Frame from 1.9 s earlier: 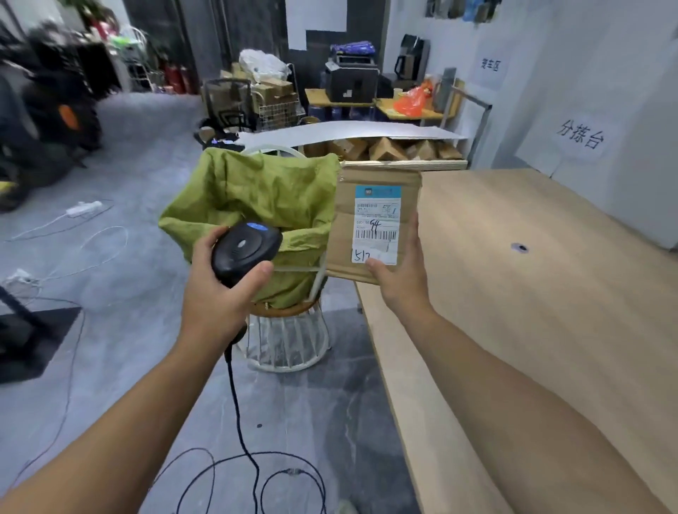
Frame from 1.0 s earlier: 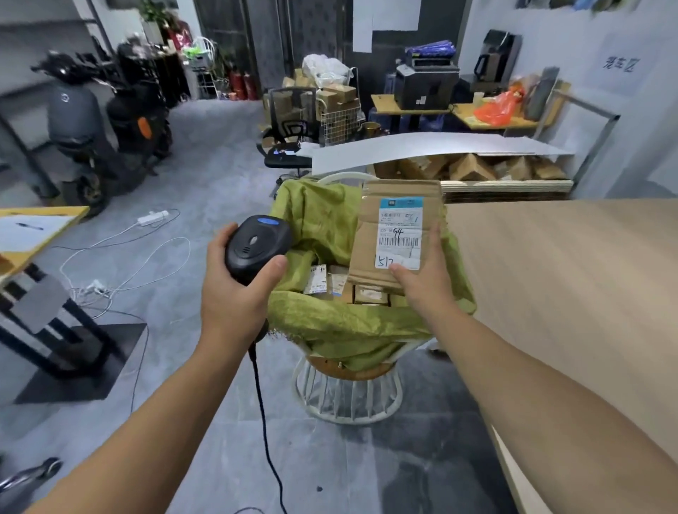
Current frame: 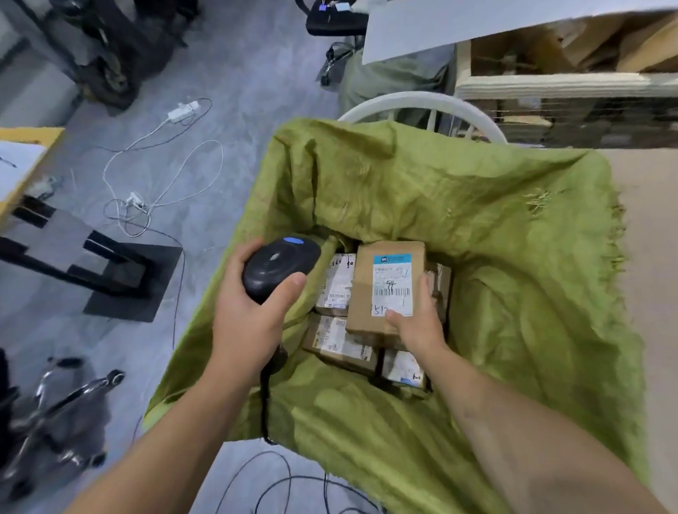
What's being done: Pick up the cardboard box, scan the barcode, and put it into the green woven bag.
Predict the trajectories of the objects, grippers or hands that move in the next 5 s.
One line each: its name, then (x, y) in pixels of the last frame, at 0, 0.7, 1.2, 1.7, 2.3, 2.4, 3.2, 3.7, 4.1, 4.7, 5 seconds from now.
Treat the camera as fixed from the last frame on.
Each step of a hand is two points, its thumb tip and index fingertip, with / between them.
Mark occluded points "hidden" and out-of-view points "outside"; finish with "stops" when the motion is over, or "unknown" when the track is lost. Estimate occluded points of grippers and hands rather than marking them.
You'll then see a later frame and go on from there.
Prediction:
black corded barcode scanner: (280, 267) (279, 265) (269, 269) (261, 280) (262, 252) (259, 235) (284, 193) (271, 205) (262, 216) outside hidden
cardboard box with blue-topped label marked 512: (387, 291) (382, 272) (397, 281) (380, 283) (384, 289) (384, 289) (384, 289) (384, 289) (384, 289) (384, 289) hidden
green woven bag: (413, 313) (413, 313) (413, 313) (413, 313) (413, 313) (413, 313) (405, 244) (405, 254) (411, 279) outside outside
left hand: (300, 280)/(268, 240) (298, 279)/(268, 244) (290, 284)/(258, 245) (279, 295)/(248, 255) (289, 268)/(251, 222) (280, 254)/(246, 204) (304, 205)/(273, 173) (287, 216)/(261, 188) (285, 233)/(249, 190) outside/(67, 466) unknown
right hand: (389, 318)/(418, 272) (389, 289)/(420, 256) (402, 301)/(434, 268) (385, 298)/(416, 268) (410, 212)/(427, 184) (418, 177)/(428, 148) (465, 44)/(460, 46) (436, 80)/(434, 78) (454, 83)/(468, 66) (520, 436)/(610, 348) unknown

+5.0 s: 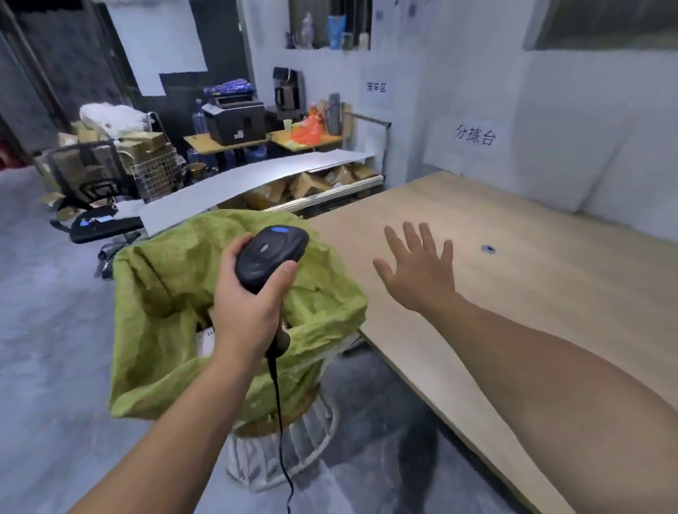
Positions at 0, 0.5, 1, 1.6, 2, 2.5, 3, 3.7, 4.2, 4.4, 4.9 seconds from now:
black corded barcode scanner: (270, 255) outside hidden hidden hidden hidden hidden hidden hidden hidden hidden
left hand: (293, 265)/(256, 235) outside unknown
right hand: (378, 257)/(388, 228) outside unknown

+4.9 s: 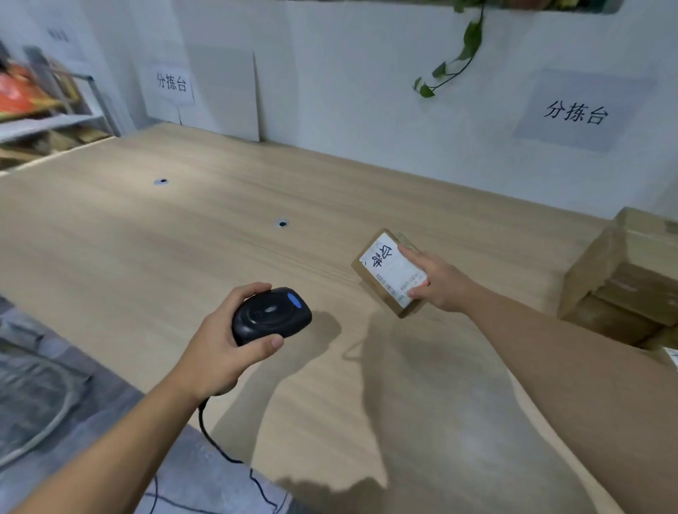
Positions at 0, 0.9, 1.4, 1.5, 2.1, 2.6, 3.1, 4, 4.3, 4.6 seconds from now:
black corded barcode scanner: (270, 315) outside outside outside outside outside outside outside outside outside
small cardboard box with handwritten white label: (391, 271) outside outside outside outside outside outside outside outside outside
left hand: (280, 342)/(274, 291) outside outside outside outside outside outside outside outside outside
right hand: (410, 294)/(400, 246) (13, 325)/(6, 268) outside outside outside outside outside outside outside outside

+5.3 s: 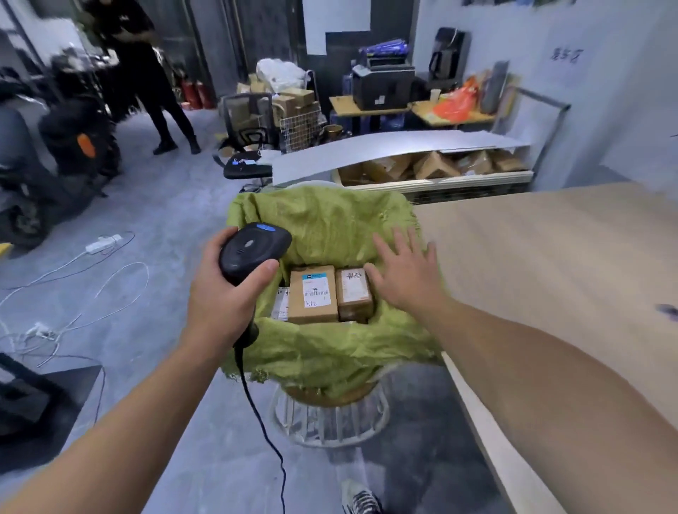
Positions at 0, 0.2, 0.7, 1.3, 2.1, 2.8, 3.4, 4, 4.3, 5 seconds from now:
black corded barcode scanner: (254, 251) (298, 294) outside hidden hidden hidden hidden hidden hidden hidden
left hand: (274, 267)/(244, 230) (323, 319)/(287, 260) unknown
right hand: (366, 260)/(377, 229) (448, 292)/(463, 245) unknown

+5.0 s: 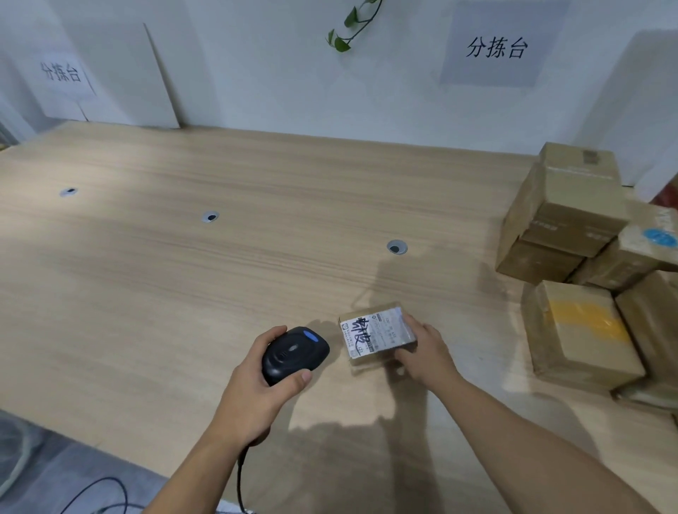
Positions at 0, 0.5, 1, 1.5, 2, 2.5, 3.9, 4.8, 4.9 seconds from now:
black corded barcode scanner: (293, 354) (290, 346) (297, 347) (230, 369) outside outside outside outside outside
small taped box with bold scribbled label: (376, 335) (363, 329) (366, 311) (331, 311) (147, 311) outside outside outside outside
left hand: (307, 380)/(291, 333) (303, 369)/(286, 324) (310, 374)/(298, 326) (239, 396)/(234, 346) outside outside outside outside outside
right hand: (395, 353)/(403, 311) (372, 331)/(382, 312) (374, 313)/(384, 287) (342, 309)/(356, 282) (177, 307)/(196, 279) outside outside outside outside

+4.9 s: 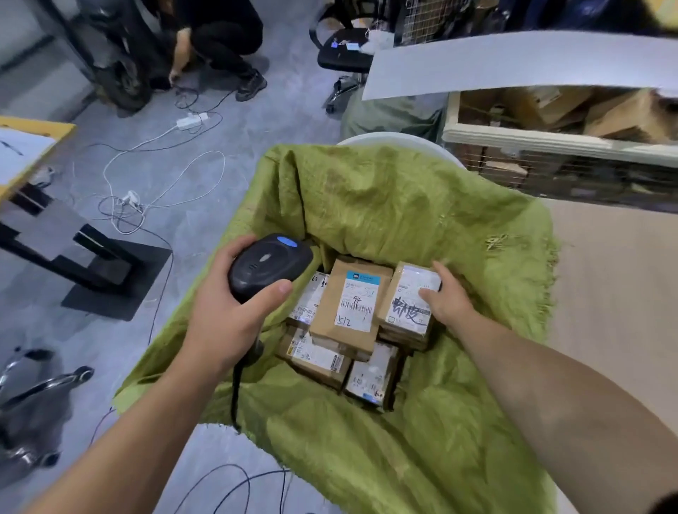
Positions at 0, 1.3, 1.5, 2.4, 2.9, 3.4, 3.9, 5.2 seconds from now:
black corded barcode scanner: (268, 266) outside hidden hidden hidden hidden hidden hidden
small taped box with bold scribbled label: (410, 301) outside hidden hidden hidden hidden hidden hidden
left hand: (296, 289)/(263, 237) outside unknown
right hand: (425, 293)/(435, 265) outside unknown

